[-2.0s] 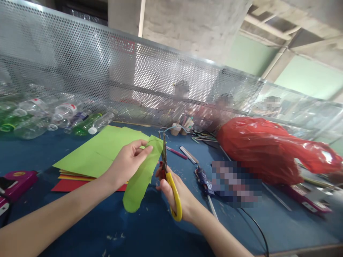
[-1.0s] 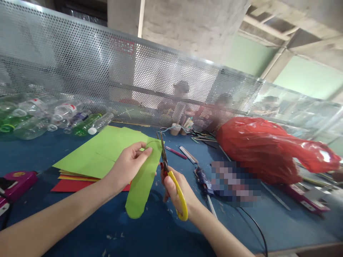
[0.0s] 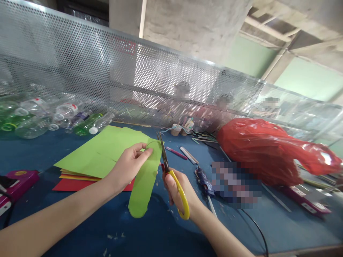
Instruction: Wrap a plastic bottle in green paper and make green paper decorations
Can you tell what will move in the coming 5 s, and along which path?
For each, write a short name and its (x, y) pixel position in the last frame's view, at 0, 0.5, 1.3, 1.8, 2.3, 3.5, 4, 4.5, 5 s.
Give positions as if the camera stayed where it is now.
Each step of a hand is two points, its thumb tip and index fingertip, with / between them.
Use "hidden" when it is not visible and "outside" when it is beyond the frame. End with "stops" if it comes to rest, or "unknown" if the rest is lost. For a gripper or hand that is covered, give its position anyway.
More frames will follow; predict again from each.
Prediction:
rounded green paper strip: (145, 179) (135, 172) (140, 159) (134, 151) (122, 155) (119, 163) (114, 158) (120, 151) (121, 148)
left hand: (156, 148)/(155, 151) (151, 145)/(149, 147) (160, 162)/(161, 160) (153, 154)/(153, 161) (148, 148)/(150, 153) (151, 151)/(156, 152) (148, 149)/(153, 150) (147, 145)/(151, 153) (146, 144)/(149, 150)
right hand: (164, 173)/(168, 185) (162, 172)/(170, 187) (170, 173)/(167, 185) (168, 184)/(162, 190) (167, 187)/(159, 188) (168, 180)/(161, 185) (167, 178)/(164, 187) (164, 177)/(166, 189) (162, 177)/(166, 189)

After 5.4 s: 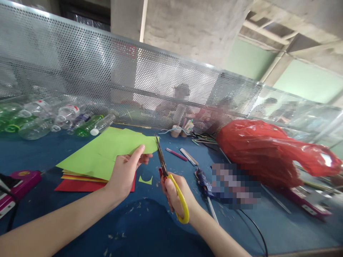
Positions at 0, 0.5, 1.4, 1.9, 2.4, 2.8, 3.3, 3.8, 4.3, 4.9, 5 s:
yellow and red scissors: (166, 176) (164, 178) (164, 178) (163, 177) (163, 177) (164, 177) (163, 177) (164, 175) (176, 163) (177, 162) (179, 160)
rounded green paper strip: (122, 148) (123, 146) (125, 146) (126, 146) (129, 143) (129, 143) (131, 141) (134, 141) (152, 161) stops
left hand: (146, 145)/(148, 152) (146, 145)/(147, 151) (150, 149)/(149, 156) (149, 147)/(148, 157) (148, 147)/(149, 149) (147, 147)/(149, 149) (146, 145)/(145, 149) (146, 146)/(142, 151) (161, 172)/(164, 165) (138, 141)/(139, 141) (136, 142)/(137, 142)
right hand: (163, 176)/(165, 190) (160, 182)/(163, 192) (162, 183)/(163, 190) (162, 181)/(166, 191) (161, 181)/(167, 192) (160, 181)/(166, 192) (160, 181)/(167, 192) (158, 175)/(165, 189) (157, 174)/(168, 171) (166, 171)/(171, 168) (168, 167)/(174, 165)

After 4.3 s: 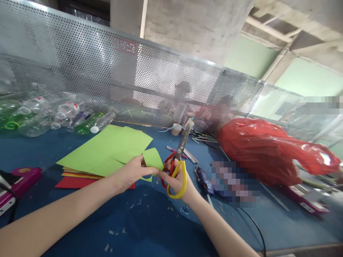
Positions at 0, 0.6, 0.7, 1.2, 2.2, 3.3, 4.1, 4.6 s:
yellow and red scissors: (177, 161) (178, 159) (180, 158) (180, 155) (172, 156) (169, 158) stops
rounded green paper strip: (152, 158) (148, 157) (150, 157) (145, 166) (165, 175) (160, 173) (181, 180) (181, 180)
green paper sheet: (106, 150) (106, 150) (106, 150) (106, 150) (106, 150) (105, 141) (134, 192) (136, 190)
left hand: (161, 169)/(165, 163) (138, 139)/(139, 139) (137, 140)/(138, 139) (133, 157)/(135, 154) (147, 165)/(154, 170) (133, 153)/(134, 157) (88, 232)/(100, 224) (100, 212)/(97, 205)
right hand: (158, 171)/(169, 169) (166, 168)/(172, 166) (168, 164)/(174, 163) (170, 162)/(174, 163) (175, 161)/(172, 158) (164, 162)/(163, 146) (173, 218)/(169, 220) (173, 206)/(180, 201)

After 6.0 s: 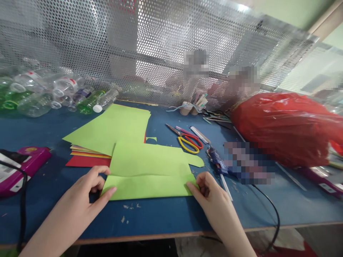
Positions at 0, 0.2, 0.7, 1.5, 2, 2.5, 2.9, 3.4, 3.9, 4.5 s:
left hand: (114, 185)/(108, 176) (115, 184)/(108, 175) (114, 184)/(108, 177) (114, 185)/(107, 178) (113, 186)/(106, 178) (114, 189)/(108, 178) (107, 191)/(123, 187) (107, 195)/(136, 196) (112, 195)/(130, 175) (113, 186)/(115, 162)
right hand: (189, 183)/(199, 188) (190, 182)/(198, 188) (189, 182)/(198, 187) (189, 183)/(198, 189) (189, 184)/(198, 190) (188, 183)/(197, 190) (189, 184)/(191, 187) (190, 185)/(191, 188) (192, 184)/(193, 179) (193, 185)/(194, 178)

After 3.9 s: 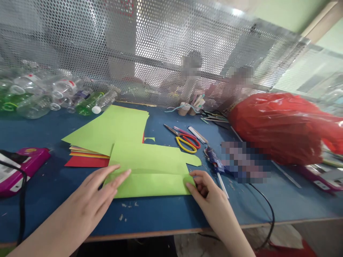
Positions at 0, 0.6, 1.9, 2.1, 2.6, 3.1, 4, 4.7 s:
left hand: (110, 194)/(128, 173) (111, 185)/(113, 161) (108, 196)/(100, 204) (111, 195)/(98, 203) (106, 202)/(98, 202) (108, 195)/(95, 202) (107, 194)/(92, 202) (106, 202)/(137, 200)
right hand: (189, 183)/(190, 177) (189, 183)/(191, 176) (189, 188)/(192, 198) (188, 185)/(200, 203) (200, 201)/(192, 200) (194, 186)/(200, 197) (189, 186)/(201, 198) (190, 186)/(199, 194)

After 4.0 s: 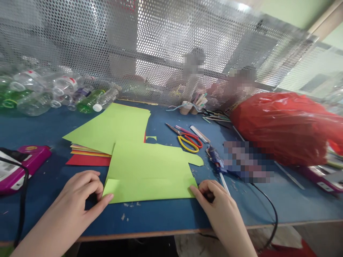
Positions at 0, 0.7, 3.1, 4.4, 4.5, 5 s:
green paper sheet: (150, 171) (150, 172) (149, 173) (151, 173) (153, 173) (154, 165)
left hand: (109, 194)/(94, 201) (108, 202)/(139, 200) (117, 231)/(124, 204) (116, 206)/(116, 173) (121, 205)/(121, 176) (120, 182)/(120, 168)
right hand: (192, 186)/(204, 199) (193, 187)/(201, 194) (198, 210)/(189, 195) (189, 196)/(186, 173) (184, 197)/(180, 169) (196, 184)/(191, 182)

